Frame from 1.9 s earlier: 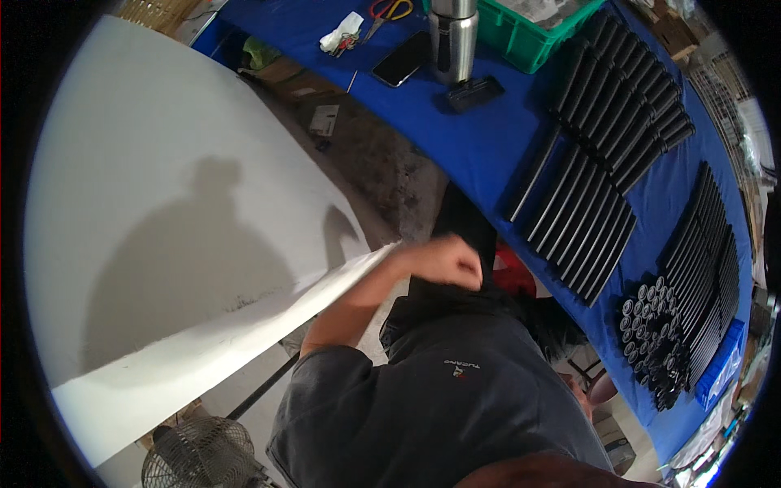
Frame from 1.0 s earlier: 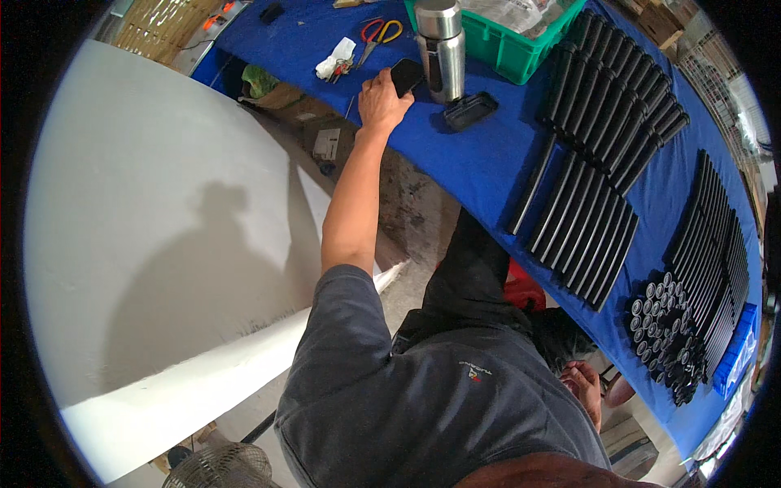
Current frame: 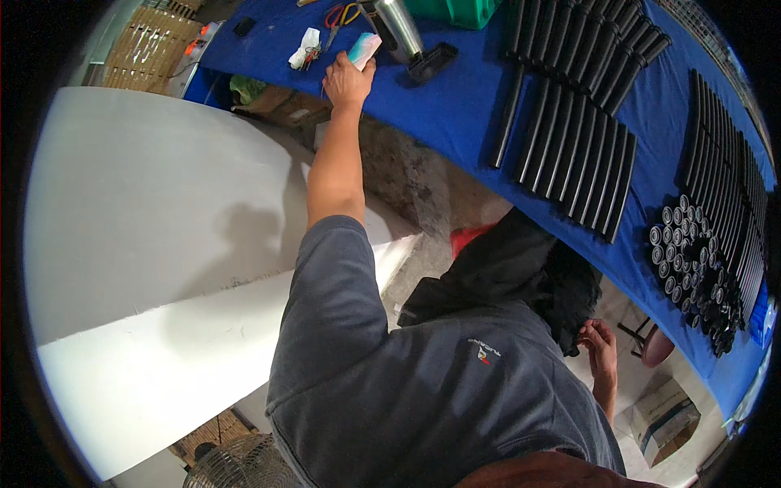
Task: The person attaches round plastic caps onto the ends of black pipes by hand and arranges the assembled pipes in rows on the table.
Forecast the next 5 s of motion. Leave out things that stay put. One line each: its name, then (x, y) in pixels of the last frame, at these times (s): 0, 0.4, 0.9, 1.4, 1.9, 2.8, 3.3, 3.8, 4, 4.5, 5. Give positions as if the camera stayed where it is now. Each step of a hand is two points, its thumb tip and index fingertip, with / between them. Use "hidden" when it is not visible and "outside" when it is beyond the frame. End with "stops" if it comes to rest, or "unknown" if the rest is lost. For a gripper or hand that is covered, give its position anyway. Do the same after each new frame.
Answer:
black smartphone: (360, 54) (365, 51) (343, 59) (357, 62) stops
black pipe: (508, 116) (508, 116) (508, 116) (508, 116) (490, 101) (507, 121) (514, 121) (487, 111) (497, 121) (533, 159) (533, 222)
round black plastic cap: hidden hidden hidden hidden hidden hidden hidden hidden hidden (686, 225) (654, 185)
left hand: (373, 61)/(343, 55) (374, 60)/(341, 52) (358, 56)/(326, 53) (447, 128)/(442, 114) (480, 118)/(477, 87) (509, 140)/(508, 126) (521, 143)/(511, 132) (486, 123)/(480, 113) (494, 139)/(483, 126) (528, 187)/(518, 170) (524, 245)/(510, 232)
right hand: (589, 327)/(585, 324) (587, 323)/(583, 321) (575, 306)/(580, 297) (604, 264)/(610, 270) (608, 259)/(612, 267) (565, 237)/(597, 190) (568, 235)/(596, 193) (607, 242)/(642, 216) (684, 251)/(702, 258) (683, 226)/(699, 221) (637, 213)/(658, 180)

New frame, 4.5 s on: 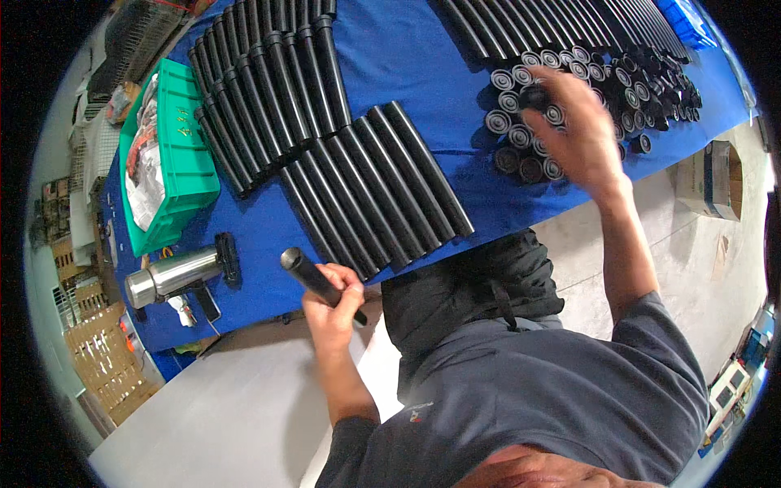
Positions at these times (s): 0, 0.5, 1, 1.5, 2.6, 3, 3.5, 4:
black pipe: (325, 287) (396, 296) (429, 313) (428, 310) (394, 314) (401, 325) (325, 301) (331, 298)
round black plastic cap: (533, 99) (447, 131) (462, 118) (462, 118) (462, 118) (462, 118) (455, 141) (447, 166)
left hand: (359, 283)/(337, 285) (410, 314)/(395, 310) (422, 331)/(416, 307) (420, 332)/(427, 308) (369, 331)/(377, 305) (366, 336)/(385, 309) (325, 315)/(323, 288) (353, 305)/(331, 279)
right hand: (529, 109)/(540, 78) (462, 181)/(442, 126) (433, 334)/(417, 306) (439, 322)/(424, 295) (431, 325)/(398, 287) (422, 341)/(407, 309) (441, 136)/(437, 110) (464, 170)/(451, 146)

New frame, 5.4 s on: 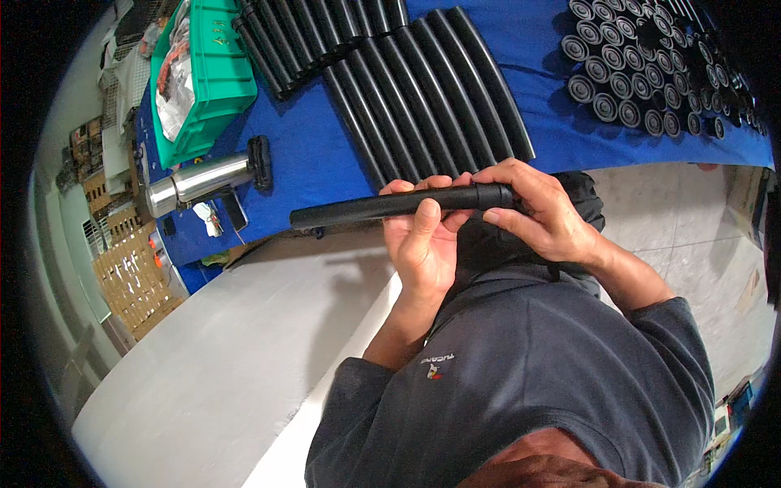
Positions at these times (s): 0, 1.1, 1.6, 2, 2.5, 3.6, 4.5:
black pipe: (390, 205) (416, 189) (426, 177) (431, 173) (436, 174) (430, 179) (428, 184)
round black plastic cap: (493, 196) (527, 182) (533, 184) (541, 187) (547, 195) (541, 202) (547, 201)
left hand: (429, 203)/(407, 180) (391, 194)/(384, 174) (397, 181)/(393, 161) (410, 176)/(397, 156) (416, 171)/(405, 155) (411, 180)/(401, 160) (400, 186)/(391, 161)
right hand: (491, 215)/(479, 178) (502, 201)/(500, 164) (506, 200)/(504, 164) (512, 201)/(507, 167) (522, 197)/(514, 165) (515, 216)/(510, 176) (508, 215)/(502, 176)

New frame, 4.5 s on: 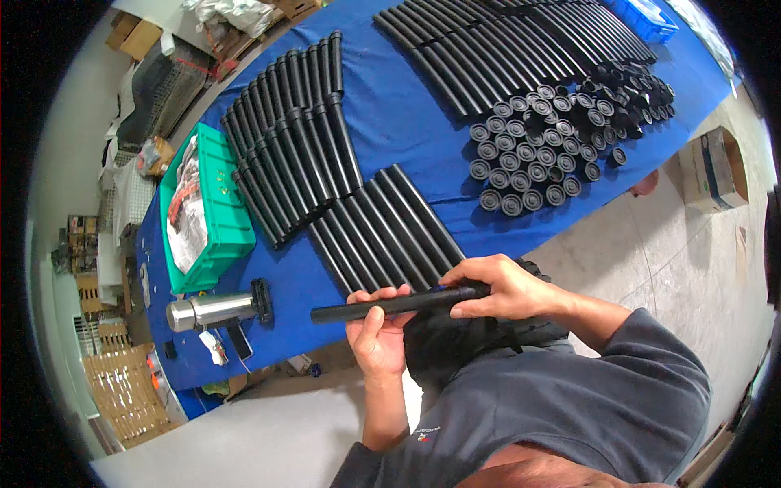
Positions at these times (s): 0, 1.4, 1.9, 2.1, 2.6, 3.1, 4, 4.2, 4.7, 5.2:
black pipe: (397, 305) (414, 287) (407, 195) (387, 150) (372, 120) (369, 134) (362, 136) stops
round black plastic cap: (478, 290) (501, 253) (408, 107) (358, 87) (366, 71) (360, 87) (346, 92) stops
left hand: (376, 309)/(367, 292) (351, 306)/(357, 289) (430, 257)/(409, 225) (355, 247)/(346, 231) (305, 266)/(303, 262) (353, 262)/(330, 248) (346, 263)/(327, 251) (337, 260)/(314, 253) (353, 264)/(330, 254) (444, 306)/(430, 253)
right hand: (458, 311)/(447, 285) (480, 279)/(472, 256) (412, 191)/(412, 183) (386, 149)/(391, 143) (366, 123)/(380, 123) (362, 141)/(382, 127) (361, 126)/(380, 104) (426, 208)/(435, 161) (423, 237)/(436, 190) (469, 286)/(430, 246)

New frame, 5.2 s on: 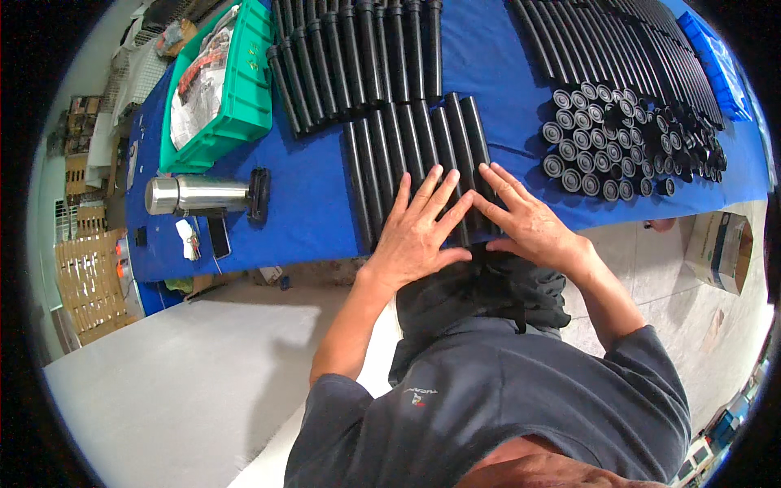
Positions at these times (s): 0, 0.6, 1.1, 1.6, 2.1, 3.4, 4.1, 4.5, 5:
black pipe: (359, 185) (359, 185) (361, 190) (354, 190) (346, 192) (422, 249) (472, 277) (433, 268) (434, 281)
round black plastic cap: hidden hidden hidden hidden (627, 109) (516, 136) stops
left hand: (464, 256)/(473, 196) (379, 195)/(358, 163) (379, 200)/(362, 171) (340, 193)/(328, 170) (348, 190)/(330, 171) (389, 241)/(373, 215) (423, 308)/(410, 282) (409, 304)/(411, 270) (346, 286)/(371, 267)
right hand: (496, 244)/(476, 189) (445, 55)/(467, 35) (424, 57)/(438, 44) (514, 167)/(515, 139) (624, 117)/(628, 94) (448, 290)/(433, 237) (451, 298)/(431, 264) (453, 315)/(428, 259) (448, 315)/(418, 279)

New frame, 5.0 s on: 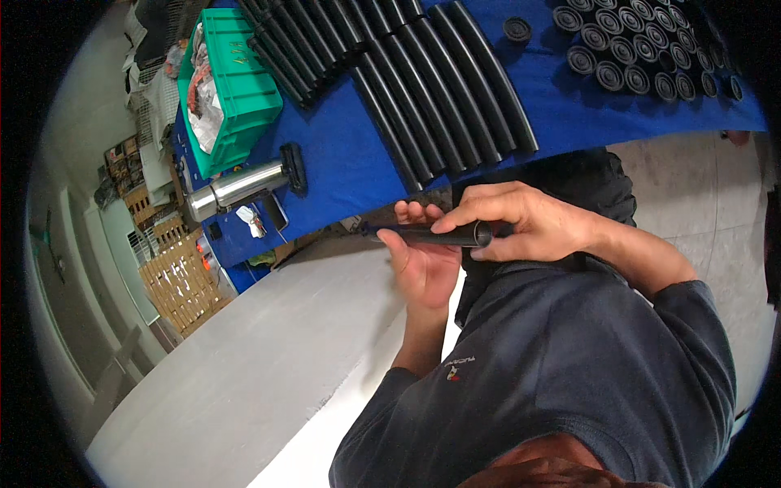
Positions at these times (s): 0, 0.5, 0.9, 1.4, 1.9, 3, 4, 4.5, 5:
black pipe: (427, 234) (446, 225) (445, 229) (384, 222) (466, 250) (412, 196) (365, 202) (389, 188) (396, 184)
round black plastic cap: (516, 29) (516, 29) (516, 29) (516, 29) (516, 29) (516, 29) (493, 55) (490, 156) (495, 164)
left hand: (378, 238)/(400, 214) (415, 252)/(441, 220) (417, 252)/(437, 221) (385, 247)/(396, 215) (455, 279)/(462, 245) (431, 276)/(415, 247) (383, 202)/(367, 175) (412, 185)/(396, 162) (430, 176)/(410, 159)
right hand: (481, 260)/(437, 224) (464, 242)/(441, 207) (462, 243)/(448, 208) (475, 280)/(467, 235) (484, 263)/(461, 237) (475, 197)/(467, 185) (504, 76)/(488, 36) (488, 179)/(474, 136) (496, 187)/(487, 143)

